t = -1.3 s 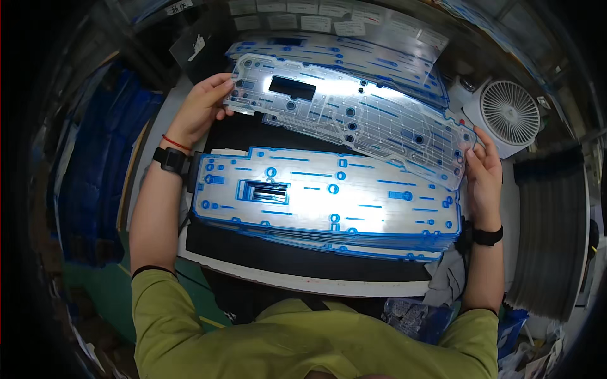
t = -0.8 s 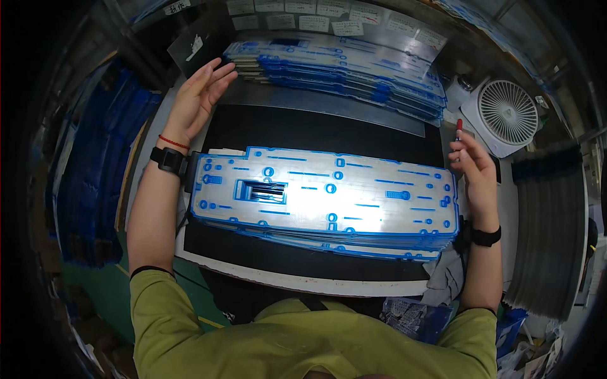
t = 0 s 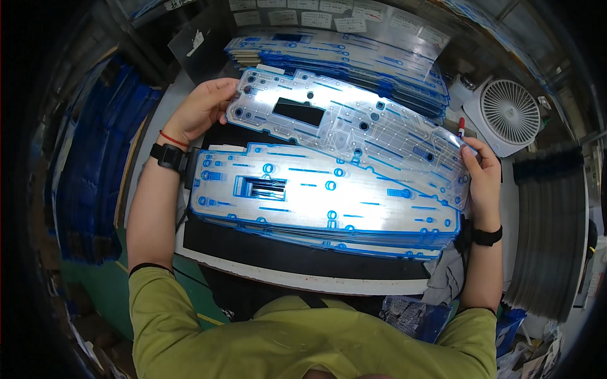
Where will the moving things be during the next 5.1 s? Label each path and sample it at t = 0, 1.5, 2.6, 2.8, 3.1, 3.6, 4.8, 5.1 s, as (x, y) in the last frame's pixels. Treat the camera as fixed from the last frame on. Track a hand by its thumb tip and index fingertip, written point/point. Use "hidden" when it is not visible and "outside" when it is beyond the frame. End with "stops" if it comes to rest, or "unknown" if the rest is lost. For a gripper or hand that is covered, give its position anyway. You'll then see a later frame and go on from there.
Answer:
clear keyboard circuit sheet with blue print: (356, 128) (352, 110) (352, 111) (349, 110) (341, 67) (341, 50) stops
clear keyboard circuit sheet with blue print: (328, 189) (328, 189) (328, 189) (328, 189) (328, 189) (328, 189) (349, 109) (350, 106)
left hand: (234, 83)/(249, 86) (226, 77)/(237, 76) (229, 75)/(240, 75) (229, 75)/(239, 73) (212, 66)/(222, 59) (218, 69)/(230, 61) (229, 78)/(241, 75) (226, 76)/(240, 75)
right hand: (464, 149)/(461, 140) (481, 144)/(471, 143) (467, 152)/(473, 127) (466, 152)/(472, 126) (472, 146)/(474, 125) (444, 178)/(439, 161) (469, 146)/(462, 132) (474, 145)/(464, 142)

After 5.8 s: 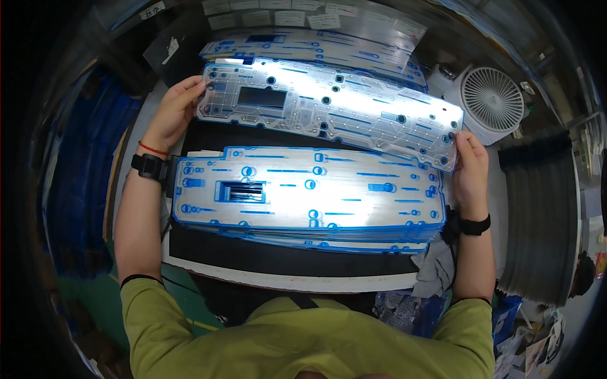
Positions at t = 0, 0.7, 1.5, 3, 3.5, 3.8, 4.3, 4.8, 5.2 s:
clear keyboard circuit sheet with blue print: (328, 106) (328, 109) (325, 106) (317, 46) stops
clear keyboard circuit sheet with blue print: (311, 186) (311, 186) (311, 186) (312, 186) (331, 125) (327, 113) (326, 104) (328, 99) (333, 87)
left hand: (203, 81)/(216, 79) (201, 88)/(212, 78) (205, 81)/(218, 78) (191, 73)/(206, 66) (208, 91)/(222, 87) (204, 82)/(217, 78) (200, 80)/(215, 75) (201, 79)/(214, 75) (194, 83)/(204, 75)
right hand: (461, 133)/(452, 135) (453, 139)/(456, 116) (449, 142)/(452, 115) (421, 173)/(417, 154) (443, 142)/(442, 125) (452, 134)/(445, 123) (456, 131)/(445, 128) (460, 135)/(449, 135) (468, 135)/(455, 135)

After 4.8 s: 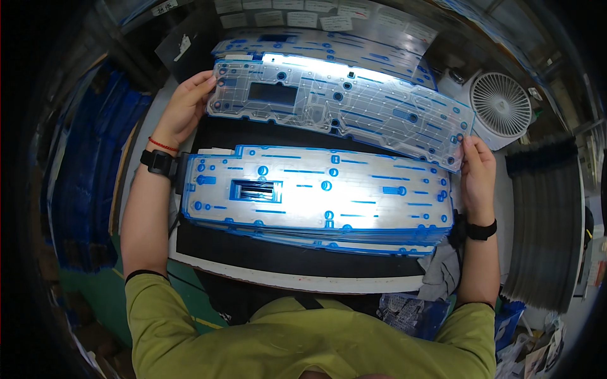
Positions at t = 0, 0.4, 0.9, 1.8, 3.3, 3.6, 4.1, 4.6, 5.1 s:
clear keyboard circuit sheet with blue print: (339, 100) (345, 89) (342, 107) (336, 106) (329, 47) stops
clear keyboard circuit sheet with blue print: (324, 187) (324, 187) (324, 187) (324, 187) (334, 154) (334, 143) (336, 138) (339, 138) (341, 125)
left hand: (212, 77)/(225, 73) (206, 81)/(216, 73) (209, 83)/(222, 74) (213, 77)/(226, 72) (210, 78)/(231, 76) (218, 88)/(231, 82) (218, 84)/(229, 81) (212, 79)/(226, 77) (220, 88)/(232, 84)
right hand: (468, 139)/(457, 139) (476, 139)/(463, 139) (462, 144)/(466, 120) (460, 143)/(464, 118) (445, 155)/(442, 146) (443, 153)/(440, 142) (444, 155)/(441, 141) (448, 151)/(446, 139) (455, 143)/(453, 131)

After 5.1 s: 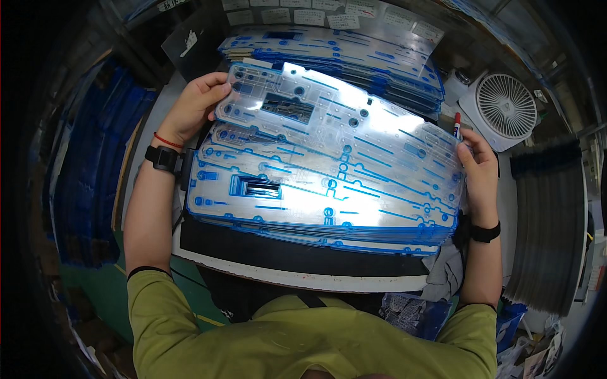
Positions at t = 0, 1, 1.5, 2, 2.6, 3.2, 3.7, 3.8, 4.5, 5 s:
clear keyboard circuit sheet with blue print: (348, 123) (347, 96) (348, 96) (347, 95) (347, 96) (353, 86) (345, 105) stops
left hand: (227, 84)/(239, 80) (219, 74)/(231, 70) (219, 74)/(231, 70) (217, 73)/(229, 68) (216, 72)/(229, 67) (214, 73)/(224, 66) (214, 77)/(227, 68) (214, 74)/(227, 65) (211, 71)/(230, 68) (222, 75)/(232, 70)
right hand: (461, 144)/(459, 132) (471, 141)/(463, 138) (474, 141)/(466, 137) (474, 141)/(465, 139) (475, 141)/(465, 139) (479, 141)/(467, 137) (467, 143)/(469, 121) stops

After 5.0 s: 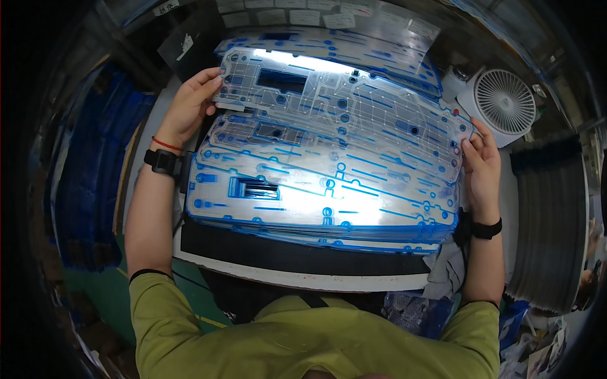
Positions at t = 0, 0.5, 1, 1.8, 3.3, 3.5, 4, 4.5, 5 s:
clear keyboard circuit sheet with blue print: (342, 105) (340, 107) (334, 57) (331, 46) stops
clear keyboard circuit sheet with blue print: (337, 154) (337, 154) (337, 154) (347, 123) (343, 99) (343, 99) (348, 82) (343, 110) (343, 108)
red-capped marker pen: (456, 121) (456, 122) (456, 130) (455, 124) hidden hidden (455, 151) (458, 122) (456, 121)
left hand: (218, 77)/(229, 73) (220, 79)/(229, 74) (202, 66)/(213, 59) (224, 87)/(236, 85) (213, 75)/(225, 72) (213, 75)/(226, 71) (206, 77)/(215, 69) (210, 76)/(223, 66) (206, 70)/(228, 70)
right hand: (466, 141)/(469, 117) (468, 141)/(468, 116) (465, 138)/(466, 119) (460, 139)/(457, 129) (472, 138)/(463, 138) (472, 138)/(463, 139) (477, 137)/(468, 134) (462, 143)/(467, 118) (463, 143)/(465, 121)

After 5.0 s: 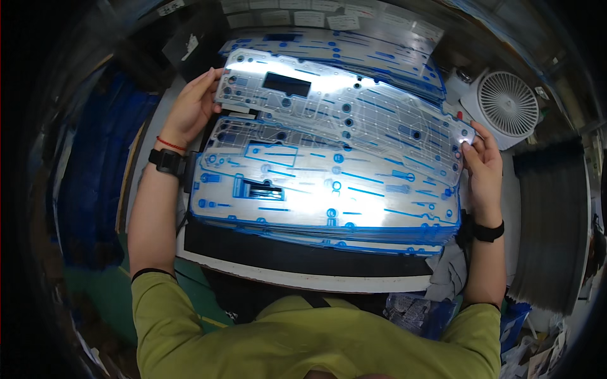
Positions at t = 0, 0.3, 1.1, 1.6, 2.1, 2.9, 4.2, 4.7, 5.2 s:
clear keyboard circuit sheet with blue print: (347, 110) (346, 109) (346, 109) (343, 107) (335, 47) stops
clear keyboard circuit sheet with blue print: (335, 168) (335, 168) (335, 168) (335, 168) (335, 168) (352, 128) (347, 96) (351, 101) (353, 112)
right hand: (466, 145)/(469, 122) (466, 144)/(468, 123) (467, 144)/(468, 122) (469, 144)/(470, 119) (447, 154)/(442, 144) (462, 143)/(458, 134) (471, 140)/(464, 135) (474, 141)/(464, 137) (471, 142)/(471, 123)

